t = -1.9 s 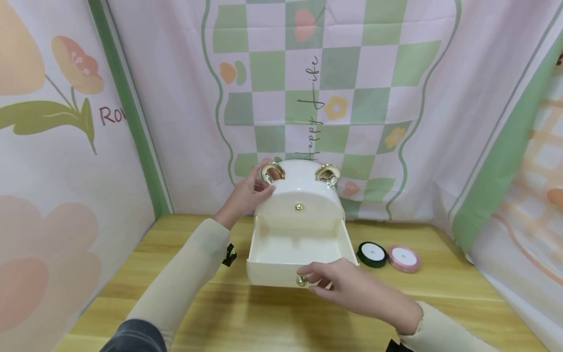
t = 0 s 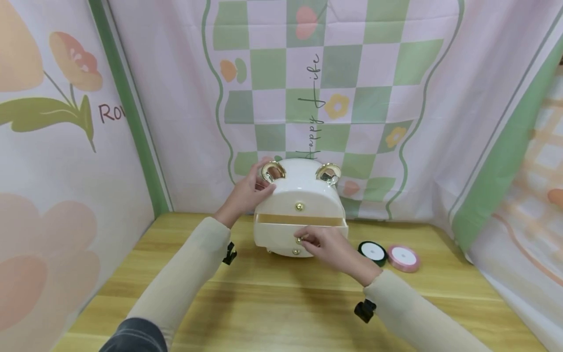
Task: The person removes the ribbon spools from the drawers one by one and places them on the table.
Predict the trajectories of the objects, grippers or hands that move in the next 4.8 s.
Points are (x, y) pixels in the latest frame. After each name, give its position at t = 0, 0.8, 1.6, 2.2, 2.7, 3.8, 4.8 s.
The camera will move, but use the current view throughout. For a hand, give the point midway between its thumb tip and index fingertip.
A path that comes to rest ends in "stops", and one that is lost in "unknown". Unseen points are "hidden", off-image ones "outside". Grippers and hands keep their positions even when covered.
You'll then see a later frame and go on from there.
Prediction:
white curved drawer with gold knob: (296, 252) (296, 252) (296, 252) (297, 248) (297, 247) (297, 258) (299, 276)
right hand: (309, 240) (307, 231) (307, 251) (305, 252) (305, 251) (304, 269) (307, 300)

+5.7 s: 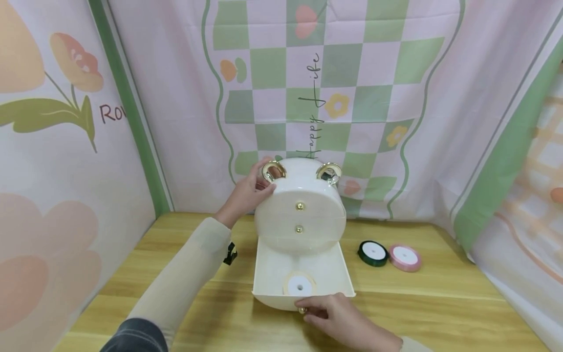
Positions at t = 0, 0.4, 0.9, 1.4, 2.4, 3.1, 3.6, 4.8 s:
cream ribbon spool: (300, 286) (300, 286) (300, 286) (299, 286) (300, 285) (307, 275) (324, 263) (377, 272)
right hand: (310, 312) (320, 301) (321, 282) (317, 280) (314, 284) (321, 276) (339, 262) (390, 271)

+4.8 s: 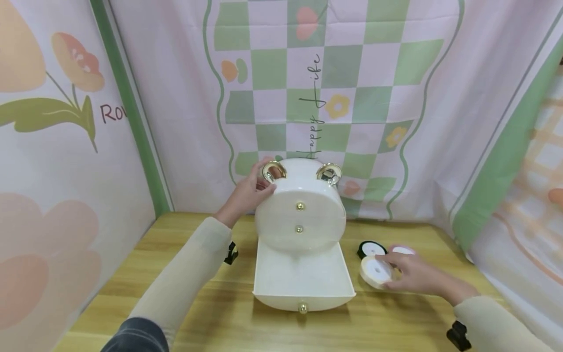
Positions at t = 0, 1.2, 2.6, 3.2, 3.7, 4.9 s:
white curved drawer with gold knob: (303, 282) (303, 282) (303, 282) (301, 281) (301, 279) (300, 262)
right hand: (389, 271) (392, 271) (337, 294) (317, 315) (311, 311) (309, 278)

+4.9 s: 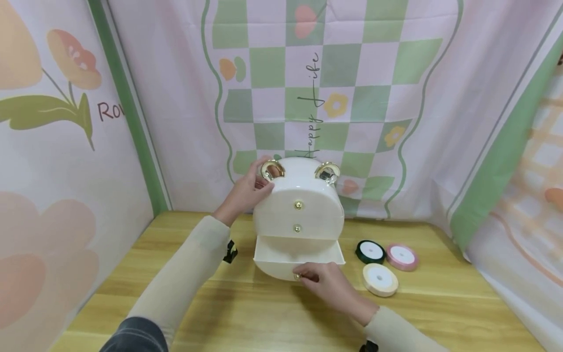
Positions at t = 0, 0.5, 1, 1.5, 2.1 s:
white curved drawer with gold knob: (298, 261) (297, 253) (296, 249) stops
right hand: (308, 277) (305, 262) (305, 254) stops

